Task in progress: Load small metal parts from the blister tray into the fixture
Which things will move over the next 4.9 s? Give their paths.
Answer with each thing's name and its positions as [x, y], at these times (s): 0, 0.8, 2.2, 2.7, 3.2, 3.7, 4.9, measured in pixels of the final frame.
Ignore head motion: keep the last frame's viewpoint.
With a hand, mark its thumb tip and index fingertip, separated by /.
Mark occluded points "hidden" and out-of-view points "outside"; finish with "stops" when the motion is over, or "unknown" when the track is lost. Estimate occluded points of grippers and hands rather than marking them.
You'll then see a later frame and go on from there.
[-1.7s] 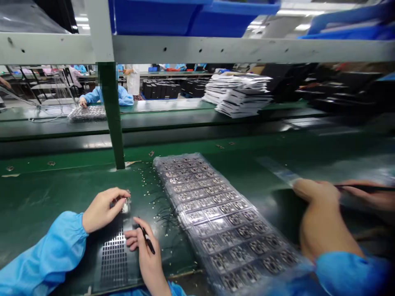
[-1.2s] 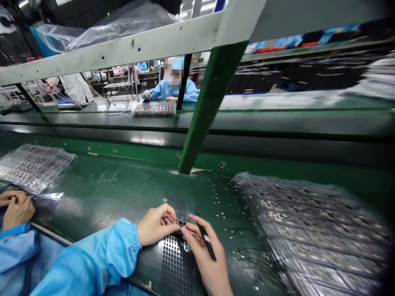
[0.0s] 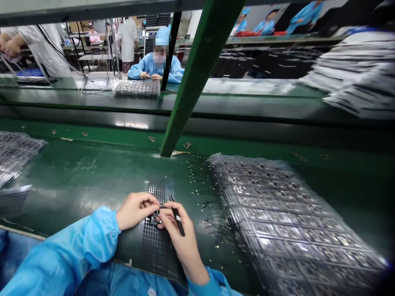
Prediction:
black tweezers: [178, 219] [176, 220] [195, 251] [201, 254] [196, 242] stops
small metal circuit part: [157, 216] [155, 220] [161, 244] [161, 243] [161, 239] [161, 240] [160, 236]
left hand: [158, 207]/[158, 208] [158, 210]/[156, 213] [166, 235]/[166, 238] [166, 234]/[165, 238] [167, 229]/[162, 232] [167, 229]/[163, 232] [165, 225]/[161, 229]
right hand: [161, 212]/[164, 207] [160, 214]/[163, 210] [180, 242]/[185, 251] [187, 242]/[190, 251] [183, 232]/[187, 238] [182, 232]/[187, 237] [187, 232]/[190, 239]

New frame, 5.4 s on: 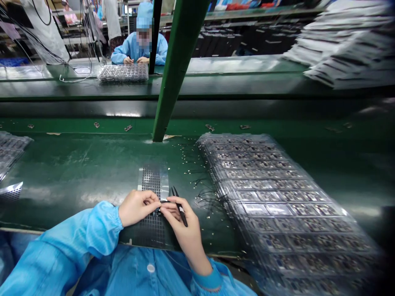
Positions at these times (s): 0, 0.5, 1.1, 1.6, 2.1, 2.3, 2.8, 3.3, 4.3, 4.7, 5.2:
black tweezers: [180, 207] [180, 206] [180, 205] [179, 206] [178, 206] [179, 208] [182, 208] [182, 212] [181, 214] [181, 214] [196, 212]
small metal circuit part: [158, 209] [158, 210] [159, 210] [157, 210] [158, 214] [158, 217] [128, 129] [119, 128] [102, 128] stops
small metal circuit part: hidden hidden hidden hidden hidden hidden hidden hidden hidden [259, 134] [176, 193]
left hand: [159, 203]/[157, 206] [158, 203]/[157, 198] [160, 207]/[158, 200] [160, 205]/[157, 200] [160, 210]/[161, 206] [160, 211]/[162, 208] [130, 122]/[128, 121] [136, 108]/[135, 104] [246, 142]/[240, 144] [256, 135]/[251, 135] [172, 189]/[182, 189]
right hand: [162, 207]/[166, 200] [164, 206]/[168, 197] [164, 206]/[167, 198] [163, 209]/[166, 198] [165, 210]/[166, 201] [164, 209]/[167, 201] [180, 203]/[170, 192] [170, 206]/[164, 201] unknown

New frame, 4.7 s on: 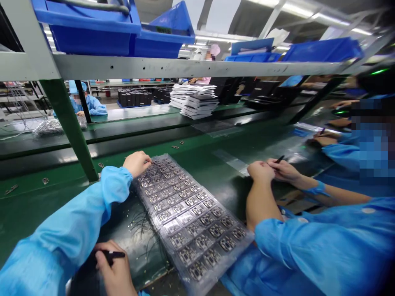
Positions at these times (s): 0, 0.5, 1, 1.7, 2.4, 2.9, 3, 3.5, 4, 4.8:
black tweezers: [111, 255] [120, 245] [113, 245] [109, 248] [109, 247] [125, 263] [122, 269] [122, 268] [121, 269] [117, 257]
small metal circuit part: [151, 162] [97, 234] [92, 249] [90, 255] [91, 261] [88, 280] [90, 284] [92, 283] [92, 284] [92, 281]
left hand: [149, 163]/[149, 163] [93, 231]/[103, 227] [86, 242]/[92, 233] [90, 244]/[92, 246] [92, 249]/[94, 251] [92, 262]/[94, 266] [95, 268]/[97, 272] [96, 267]/[97, 271] stops
right hand: [98, 256]/[92, 249] [113, 237]/[112, 225] [96, 247]/[104, 231] [92, 252]/[99, 238] [94, 251]/[100, 240] [118, 257]/[116, 252] [110, 267]/[112, 262] [108, 268]/[117, 272] [107, 269]/[115, 277] [105, 256]/[114, 259]

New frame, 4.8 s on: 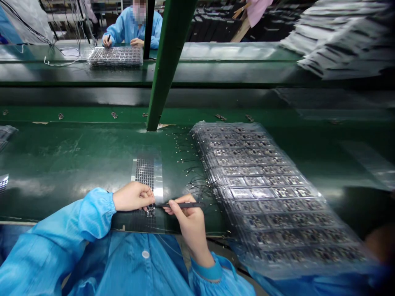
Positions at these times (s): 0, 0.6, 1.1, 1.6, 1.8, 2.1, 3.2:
black tweezers: [180, 205] [180, 205] [178, 205] [180, 205] [182, 203] [174, 200] [173, 197]
left hand: [155, 201]/[152, 203] [155, 200]/[152, 203] [157, 203]/[153, 204] [153, 198]/[152, 199] [154, 196]/[152, 197] [157, 196]/[153, 198] [155, 200]/[160, 195]
right hand: [168, 199]/[173, 204] [168, 199]/[172, 204] [168, 199]/[172, 204] [169, 199]/[174, 204] [175, 196]/[172, 196] [159, 199]/[161, 196] [159, 200]/[163, 196]

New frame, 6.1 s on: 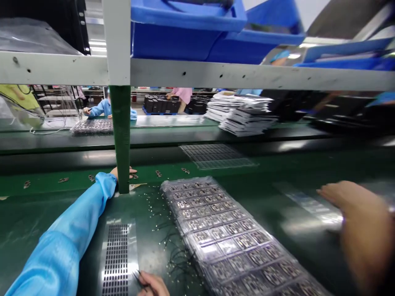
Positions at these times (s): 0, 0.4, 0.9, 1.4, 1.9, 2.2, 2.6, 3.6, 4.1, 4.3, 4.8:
black tweezers: hidden hidden [154, 293] outside outside outside [152, 295] hidden hidden [162, 293] outside
small metal circuit part: [133, 175] [129, 194] [120, 237] outside [130, 295] outside outside outside [131, 295] [118, 286] outside

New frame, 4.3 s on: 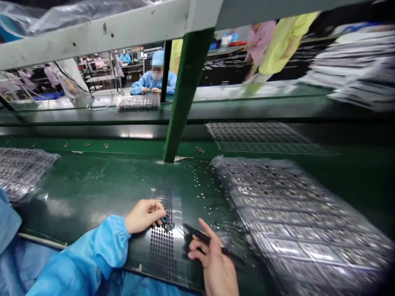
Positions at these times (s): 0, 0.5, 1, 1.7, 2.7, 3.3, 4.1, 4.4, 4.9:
black tweezers: [207, 240] [214, 267] [206, 267] [213, 264] [204, 252] [203, 255] [202, 254] [203, 254] [197, 248]
small metal circuit part: [167, 223] [169, 255] [170, 265] [171, 261] [168, 259] [168, 260] [169, 259] [170, 256] [172, 252]
left hand: [168, 214]/[164, 215] [174, 243]/[170, 244] [172, 255]/[173, 257] [174, 253]/[171, 253] [175, 251]/[169, 248] [175, 249]/[169, 248] [173, 250]/[170, 250] [172, 247]/[171, 247] [175, 243]/[172, 242]
right hand: [211, 235]/[197, 223] [195, 252]/[192, 253] [188, 255]/[195, 266] [199, 251]/[204, 263] [190, 244]/[197, 252] [186, 244]/[192, 253] [186, 245]/[192, 253] [189, 244]/[194, 252] [185, 243]/[181, 237]

